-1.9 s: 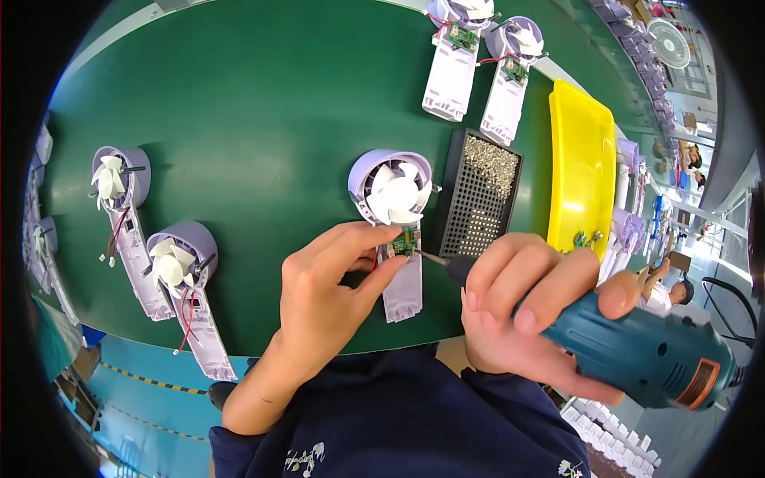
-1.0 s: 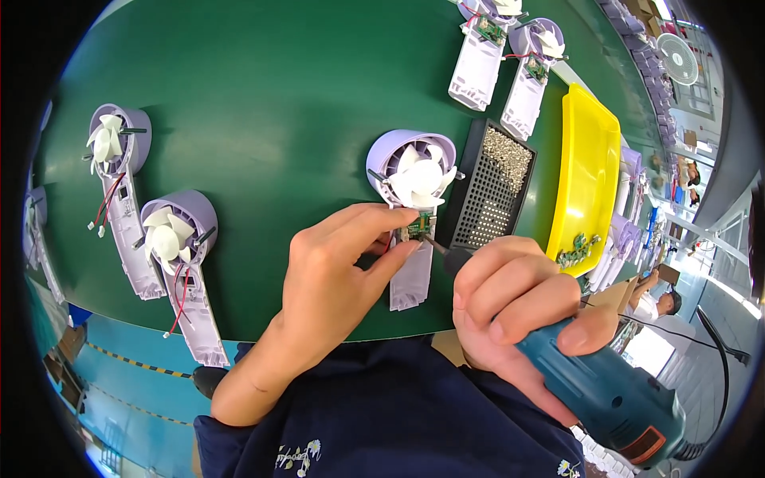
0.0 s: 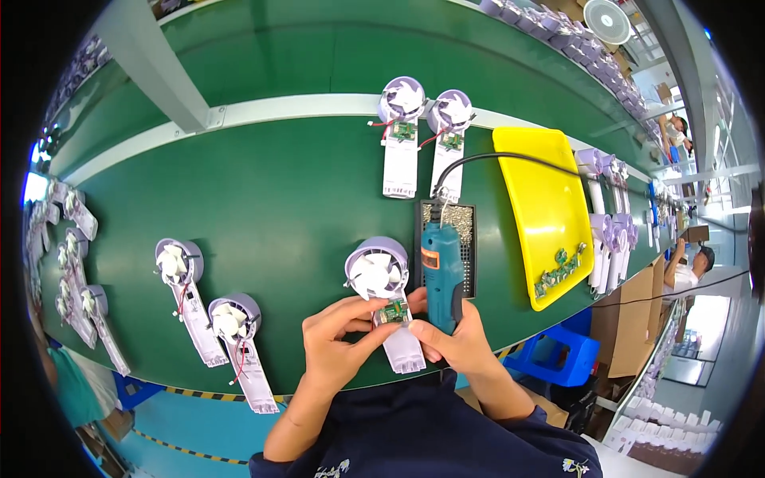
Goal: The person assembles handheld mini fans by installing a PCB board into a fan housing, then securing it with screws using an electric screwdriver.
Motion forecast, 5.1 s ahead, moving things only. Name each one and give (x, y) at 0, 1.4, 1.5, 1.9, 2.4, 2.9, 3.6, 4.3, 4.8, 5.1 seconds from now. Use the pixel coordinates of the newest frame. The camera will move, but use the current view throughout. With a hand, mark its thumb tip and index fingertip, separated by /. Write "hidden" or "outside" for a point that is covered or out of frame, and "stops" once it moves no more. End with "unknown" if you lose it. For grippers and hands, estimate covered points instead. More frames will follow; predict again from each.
teal electric screwdriver: (441, 272) (573, 234) (569, 234) (584, 260) (459, 290) (428, 307) (429, 312) (413, 309) (413, 321) (436, 291)
lilac mini fan housing: (390, 304) (346, 139) (343, 139) (348, 141) (361, 145) stops
small green circuit board: hidden (555, 255) (553, 255) (543, 273) (398, 341) (372, 337) (376, 344) (379, 352) (378, 353) (400, 328)
left hand: (392, 325)/(383, 298) (334, 136)/(333, 124) (334, 135)/(334, 124) (338, 141)/(339, 127) (397, 357)/(397, 313) (376, 353)/(368, 312) (377, 358)/(370, 322) (379, 367)/(373, 332) (377, 359)/(373, 333) (289, 372)/(259, 357)
right hand: (412, 325)/(410, 298) (558, 256)/(569, 247) (557, 256)/(569, 247) (547, 278)/(558, 258) (407, 339)/(418, 308) (387, 344)/(394, 302) (385, 345)/(402, 318) (384, 356)/(394, 328) (386, 366)/(399, 326) (408, 328)/(403, 314)

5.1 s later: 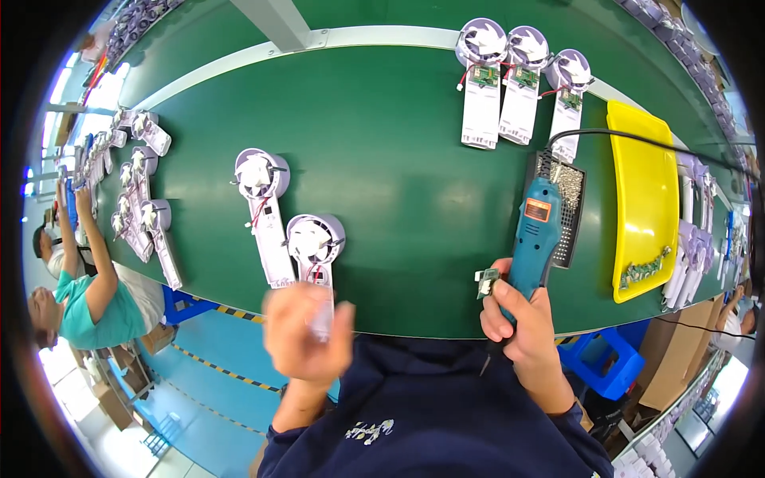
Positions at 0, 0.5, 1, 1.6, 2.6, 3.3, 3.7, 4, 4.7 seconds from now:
teal electric screwdriver: (532, 251) (537, 245) (548, 256) (520, 243) (517, 243) (516, 242) (516, 237) (515, 231) (516, 228)
lilac mini fan housing: (316, 270) (335, 263) (439, 261) (444, 265) (449, 264) stops
small green circuit board: (486, 282) (509, 282) (500, 291) (466, 281) (456, 274) stops
left hand: (359, 306)/(332, 284) (332, 288)/(336, 266) (432, 296)/(437, 270) (421, 283)/(442, 264) (428, 273)/(434, 264) (435, 288)/(437, 266) (435, 287)/(438, 260) stops
right hand: (495, 284)/(492, 269) (514, 277)/(503, 267) (509, 289)/(506, 279) (476, 277)/(479, 272) (467, 273)/(473, 268) (458, 278)/(474, 274) (456, 277)/(473, 266) (455, 274)/(473, 261) (455, 274)/(471, 252)

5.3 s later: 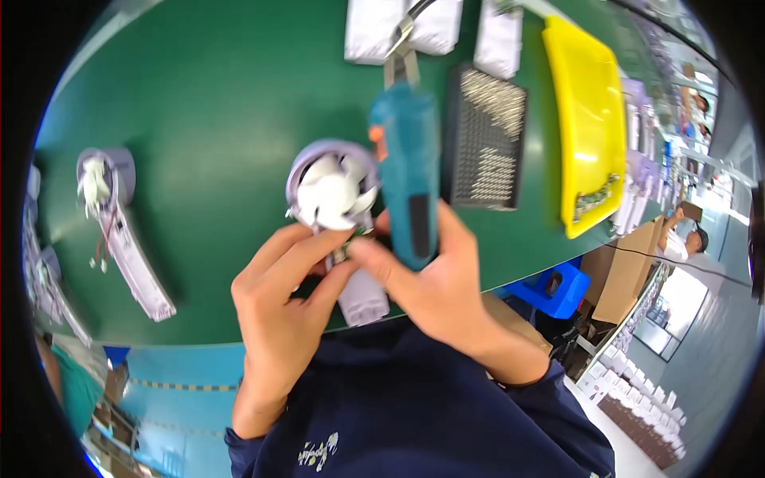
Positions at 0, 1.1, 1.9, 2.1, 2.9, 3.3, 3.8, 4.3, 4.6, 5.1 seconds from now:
teal electric screwdriver: (408, 173) (636, 196) (589, 287) (575, 298) (572, 311) (582, 293) (600, 262) (600, 268) (606, 280) (573, 311)
lilac mini fan housing: (343, 233) (379, 183) (384, 183) (393, 181) (401, 181) stops
small green circuit board: (344, 250) (388, 197) (388, 192) (396, 191) (406, 190) stops
left hand: (348, 267)/(338, 230) (382, 218)/(378, 179) (382, 213)/(380, 171) (390, 210)/(389, 170) (402, 208)/(403, 171) stops
right hand: (360, 247)/(384, 219) (676, 307)/(676, 151) (613, 413)/(660, 282) (590, 415)/(642, 294) (586, 422)/(629, 325) (617, 420)/(659, 288) (650, 379)/(668, 229) (649, 386)/(666, 232) (639, 408)/(676, 252) (603, 437)/(643, 289)

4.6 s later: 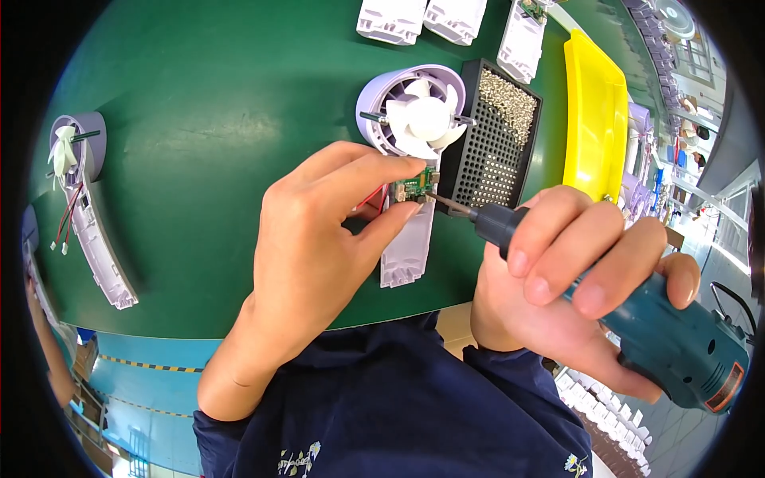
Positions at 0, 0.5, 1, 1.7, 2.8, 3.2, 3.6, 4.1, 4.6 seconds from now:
teal electric screwdriver: (622, 305) (594, 334) (597, 322) (579, 343) (491, 196) (497, 189) (520, 189) (523, 190) (540, 176)
lilac mini fan housing: (410, 174) (410, 177) (414, 175) (416, 176) (420, 221) (427, 209) (454, 204) (455, 202) (447, 183)
small green circuit board: (414, 186) (413, 188) (417, 185) (418, 184) (419, 232) (429, 217) (453, 213) (455, 210) (443, 192)
left hand: (403, 205)/(412, 165) (404, 208)/(413, 166) (400, 209)/(416, 164) (402, 206)/(418, 161) (412, 250)/(428, 207) (423, 241)/(436, 196) (442, 235)/(462, 189) (448, 234)/(468, 190) (430, 211)/(448, 156)
right hand: (636, 427)/(700, 288) (604, 455)/(674, 320) outside/(687, 326) (568, 475)/(653, 338) (438, 255)/(436, 208) (444, 243)/(451, 209) (465, 237)/(474, 210) (464, 238)/(482, 214) (507, 207)/(505, 187)

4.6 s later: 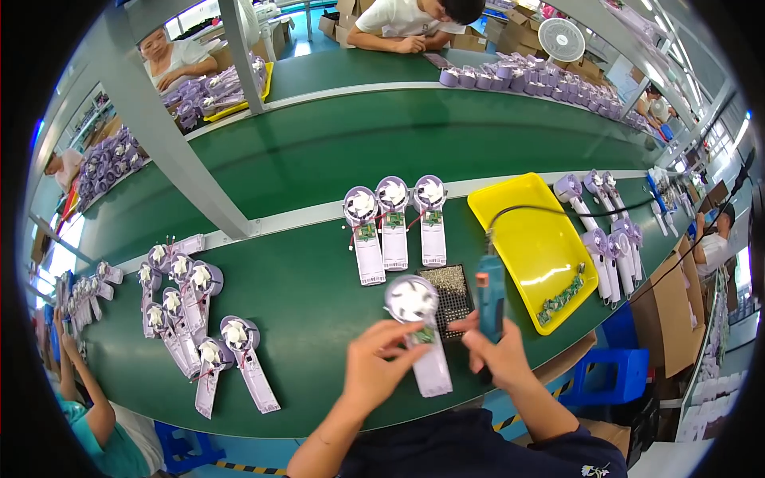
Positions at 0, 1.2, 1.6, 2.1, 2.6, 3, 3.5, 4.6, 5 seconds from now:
teal electric screwdriver: (490, 301) (494, 283) stops
lilac mini fan housing: (366, 233) (368, 231) (371, 230) (363, 226) (341, 166) (332, 108) (346, 104) (351, 89) (351, 89)
lilac mini fan housing with circuit board: (393, 221) (393, 221) (399, 218) (395, 208) (403, 159) (382, 83) (364, 88) (368, 80) (368, 80)
lilac mini fan housing with circuit board: (432, 220) (430, 210) (428, 204) (423, 198) (422, 158) (397, 87) (381, 85) (384, 75) (384, 75)
lilac mini fan housing: (422, 332) (334, 214) (338, 210) (334, 203) (316, 154) (312, 101) (326, 93) (331, 85) (331, 85)
lilac mini fan housing: (247, 361) (247, 361) (247, 361) (247, 361) (247, 361) (247, 361) (247, 361) (247, 361) (279, 376)
lilac mini fan housing: (210, 374) (210, 374) (210, 374) (210, 374) (210, 374) (210, 374) (210, 374) (210, 374) (240, 378)
bunch of lilac mini fan housings: (182, 314) (182, 314) (182, 314) (182, 314) (182, 314) (182, 314) (182, 314) (196, 304) (208, 310)
small green circuit board: (422, 337) (344, 225) (347, 222) hidden hidden hidden hidden hidden hidden
left hand: (420, 347)/(417, 321) (361, 224)/(337, 209) (362, 224)/(339, 205) (354, 219)/(335, 200) (329, 163)/(313, 155) (326, 105)/(312, 103) (347, 92)/(324, 82) (200, 319)/(175, 301) (235, 330)/(203, 308)
right hand: (470, 329)/(472, 319) (409, 244)/(419, 216) (406, 239)/(402, 207) (391, 234)/(399, 204) (412, 178)/(406, 158) (388, 98)/(386, 83) (363, 104)/(382, 77) (206, 348)/(197, 302) (242, 353)/(235, 311)

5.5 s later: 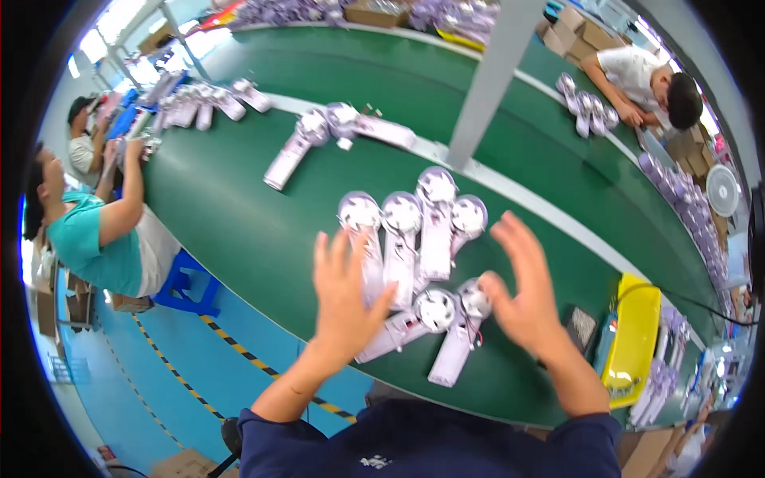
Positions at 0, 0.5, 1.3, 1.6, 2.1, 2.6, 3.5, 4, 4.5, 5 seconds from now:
lilac mini fan housing: (463, 326) (477, 321) (516, 348) (536, 351) (536, 342) (536, 342) (536, 342) (536, 342) (522, 350) (522, 347)
small green circuit board: hidden hidden (607, 386) (609, 383) (547, 389) (536, 409) (523, 414) (537, 391) (524, 372) (510, 360)
left hand: (389, 286)/(366, 235) (453, 343)/(475, 320) (494, 355)/(508, 351) (509, 380)/(528, 364) (533, 395)/(547, 383) (524, 407)/(538, 394) (515, 414)/(523, 403) (501, 378)/(523, 351) (504, 348)/(508, 341) (505, 347)/(509, 339)
right hand: (482, 283)/(497, 234) (534, 372)/(539, 354) (603, 394)/(610, 379) (600, 395)/(614, 372) (537, 405)/(551, 372) (526, 427)/(536, 392) (517, 426)/(523, 399) (529, 403)/(538, 377) (516, 383)/(533, 360) (508, 375)/(522, 350)

